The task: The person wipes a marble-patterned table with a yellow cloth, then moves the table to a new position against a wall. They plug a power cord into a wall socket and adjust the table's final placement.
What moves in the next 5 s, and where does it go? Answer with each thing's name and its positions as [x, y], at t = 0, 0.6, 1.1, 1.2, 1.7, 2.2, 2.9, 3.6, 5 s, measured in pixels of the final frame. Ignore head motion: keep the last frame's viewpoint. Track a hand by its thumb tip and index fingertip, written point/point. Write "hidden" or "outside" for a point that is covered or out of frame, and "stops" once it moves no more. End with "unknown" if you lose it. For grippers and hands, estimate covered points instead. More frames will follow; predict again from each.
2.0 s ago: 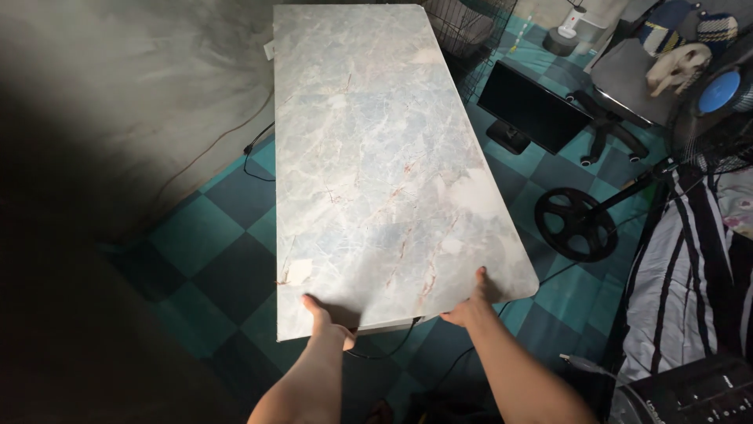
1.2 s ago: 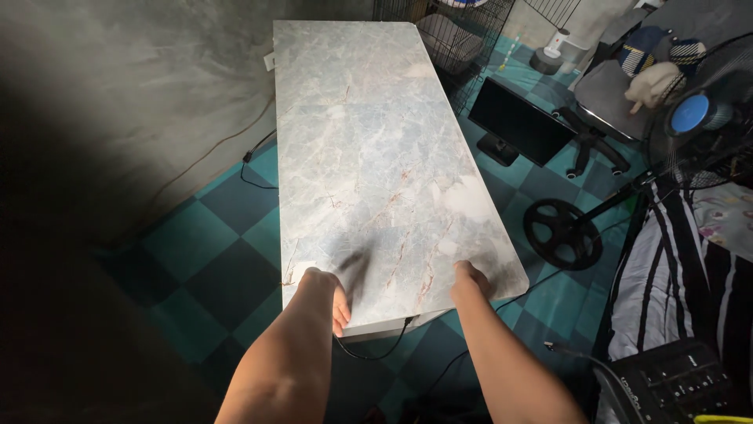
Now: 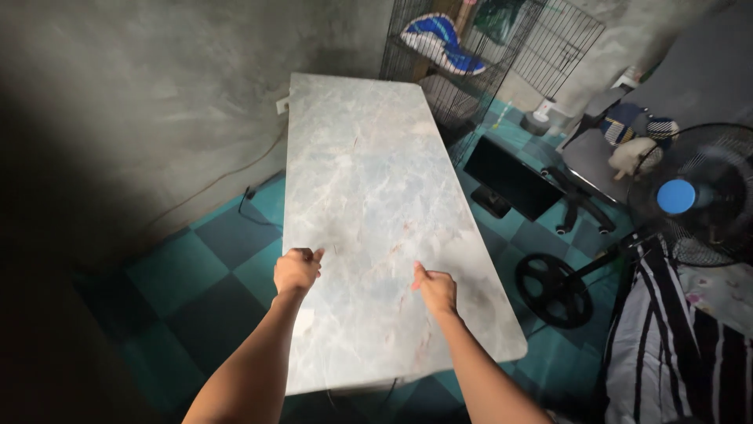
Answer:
marble-patterned table: [376, 206] [376, 206] [376, 206] [376, 206] [376, 206] [376, 206] [376, 206] [376, 206] [368, 135]
left hand: [324, 255]/[318, 264] [290, 174]/[287, 168] [279, 161]/[276, 161] [279, 158]/[275, 159] [279, 134]/[278, 138] [265, 77]/[261, 85] [291, 52]/[285, 61] [310, 59]/[304, 59] [325, 63]/[326, 71]
right hand: [415, 266]/[415, 283] [376, 207]/[395, 200] [365, 188]/[381, 182] [364, 186]/[380, 179] [370, 176]/[381, 171] [333, 130]/[344, 127] [331, 92]/[339, 90] [320, 66]/[328, 67] [293, 54]/[306, 47]

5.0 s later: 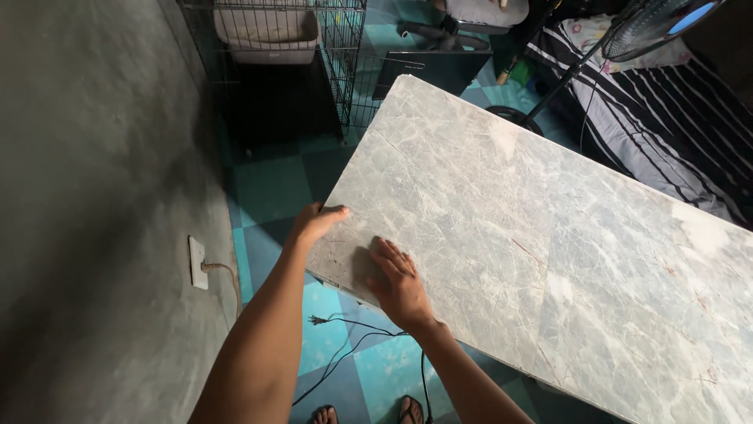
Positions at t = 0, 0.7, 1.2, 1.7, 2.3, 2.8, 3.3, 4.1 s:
marble-patterned table: [535, 253] [538, 256] [540, 252] [441, 249] stops
left hand: [346, 212]/[333, 213] [348, 211]/[336, 214] [345, 211]/[330, 213] [309, 241]/[311, 247] [327, 354]/[328, 345] [297, 373]/[303, 366] [295, 379]/[304, 373] [299, 370]/[303, 363]
right hand: [371, 282]/[372, 249] [353, 304]/[372, 261] [371, 301]/[371, 280] [399, 322]/[389, 305] [406, 387]/[399, 373] [395, 383]/[389, 363] [389, 379]/[384, 358] [385, 395]/[386, 390]

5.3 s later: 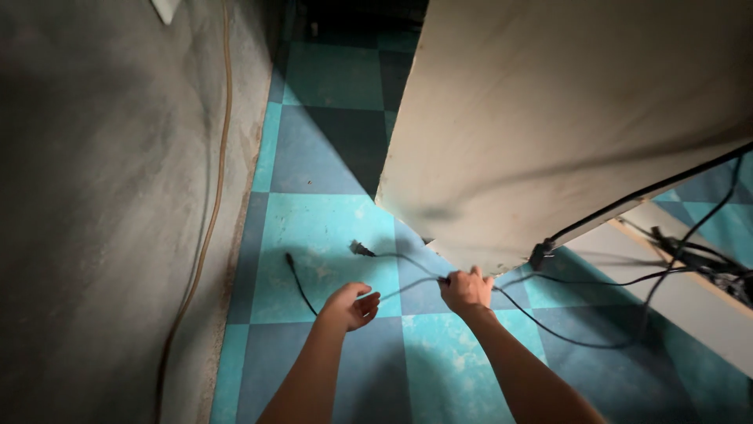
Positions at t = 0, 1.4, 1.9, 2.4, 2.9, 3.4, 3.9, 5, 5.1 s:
bunch of thin black power cords: [447, 280] outside outside [656, 243] [708, 245] stops
left hand: [366, 285]/[368, 288] [708, 268]/[704, 257] [599, 243]/[577, 217] [576, 250]/[558, 235] [558, 240]/[552, 217] [571, 188]/[566, 185] [565, 165]/[558, 161] outside/[465, 41] outside
right hand: [441, 286]/[451, 288] [686, 311]/[667, 306] [735, 232]/[719, 246] [620, 226]/[621, 238] [675, 211]/[672, 222] [674, 208]/[671, 207] [699, 192]/[693, 194] [667, 141]/[596, 143] [647, 105]/[573, 108]

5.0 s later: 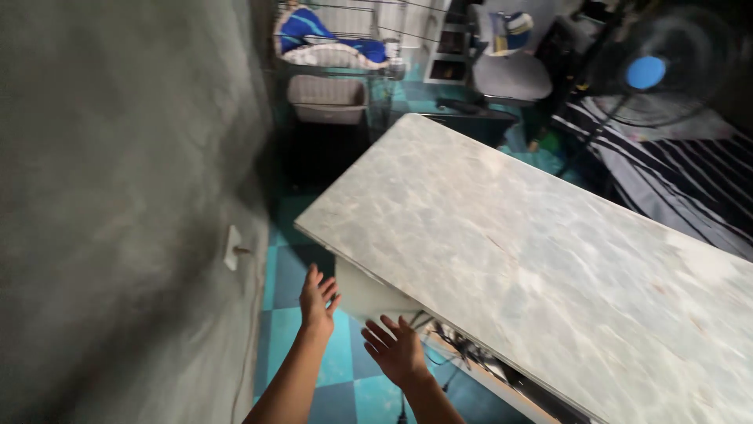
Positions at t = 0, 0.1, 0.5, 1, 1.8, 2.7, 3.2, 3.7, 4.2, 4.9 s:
marble-patterned table: [541, 277] [541, 277] [472, 239] [462, 228] [448, 225] [449, 222] [447, 226] [436, 219] stops
left hand: [311, 268]/[321, 272] [305, 252]/[309, 257] [297, 220]/[298, 224] [319, 205]/[316, 219] [322, 215]/[322, 214] [291, 205]/[303, 226] [301, 233]/[309, 234] [291, 207]/[311, 221] [297, 215]/[309, 237] [285, 226]/[295, 239]
right hand: [399, 319]/[380, 317] [386, 307]/[364, 304] [358, 259]/[344, 248] [362, 258]/[347, 243] [348, 251]/[324, 233] [288, 250]/[279, 248] [284, 220]/[311, 211] [300, 222]/[307, 221] [301, 225]/[307, 228] [293, 239]/[298, 237]

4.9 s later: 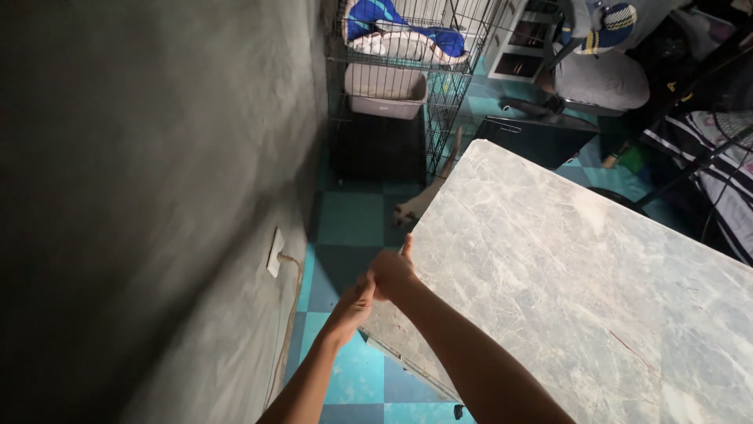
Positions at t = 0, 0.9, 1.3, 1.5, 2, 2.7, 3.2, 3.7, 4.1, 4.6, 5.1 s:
marble-patterned table: [600, 309] [590, 298] [588, 296] [588, 296] [588, 296] [577, 295] [584, 295] [601, 299] [624, 305] [639, 305] [645, 330]
left hand: [371, 274]/[373, 279] [364, 281]/[372, 286] [350, 279]/[354, 284] [381, 284]/[377, 288] [415, 301]/[398, 296] [419, 292]/[406, 282] [421, 283]/[400, 264] [423, 285]/[406, 271] [433, 305]/[423, 277] [434, 304]/[427, 276] [433, 344]/[425, 308]
right hand: [375, 285]/[380, 281] [366, 294]/[376, 293] [367, 288]/[363, 283] [379, 269]/[381, 266] [382, 250]/[405, 251] [395, 252]/[407, 249] [384, 250]/[409, 246] [403, 252]/[414, 249] [406, 265]/[416, 263] [409, 267]/[418, 266] [401, 298]/[397, 282]

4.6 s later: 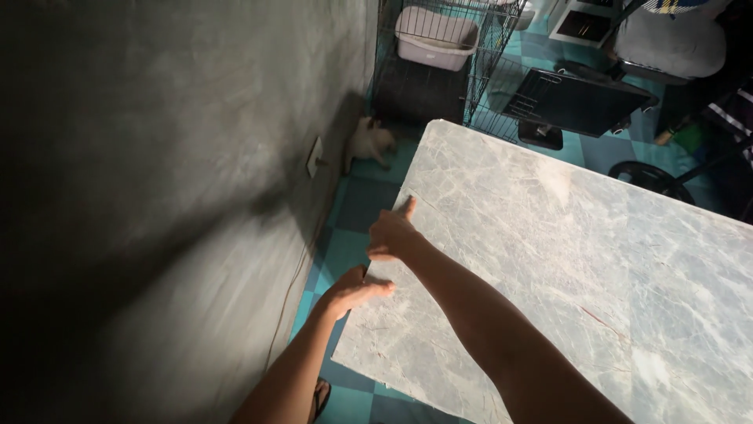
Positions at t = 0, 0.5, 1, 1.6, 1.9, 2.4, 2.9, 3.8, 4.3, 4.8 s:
marble-patterned table: [586, 294] [587, 322] [586, 323] [631, 367] [631, 367] [631, 367] [631, 367] [631, 367] [645, 373] [647, 374]
left hand: [392, 286]/[390, 259] [387, 326]/[389, 290] [392, 321]/[394, 291] [390, 298]/[394, 296] [388, 285]/[393, 289] [402, 300]/[398, 298] [399, 297]/[388, 298] [392, 293]/[393, 301] [413, 316]/[406, 318] [416, 299]/[406, 304]
right hand: [373, 249]/[384, 247] [360, 280]/[360, 264] [369, 281]/[385, 279] [370, 283]/[376, 258] [400, 305]/[407, 267] [437, 372]/[460, 339] [434, 404]/[460, 366] [371, 390]/[383, 338] [375, 379]/[375, 342] [367, 376]/[378, 356]

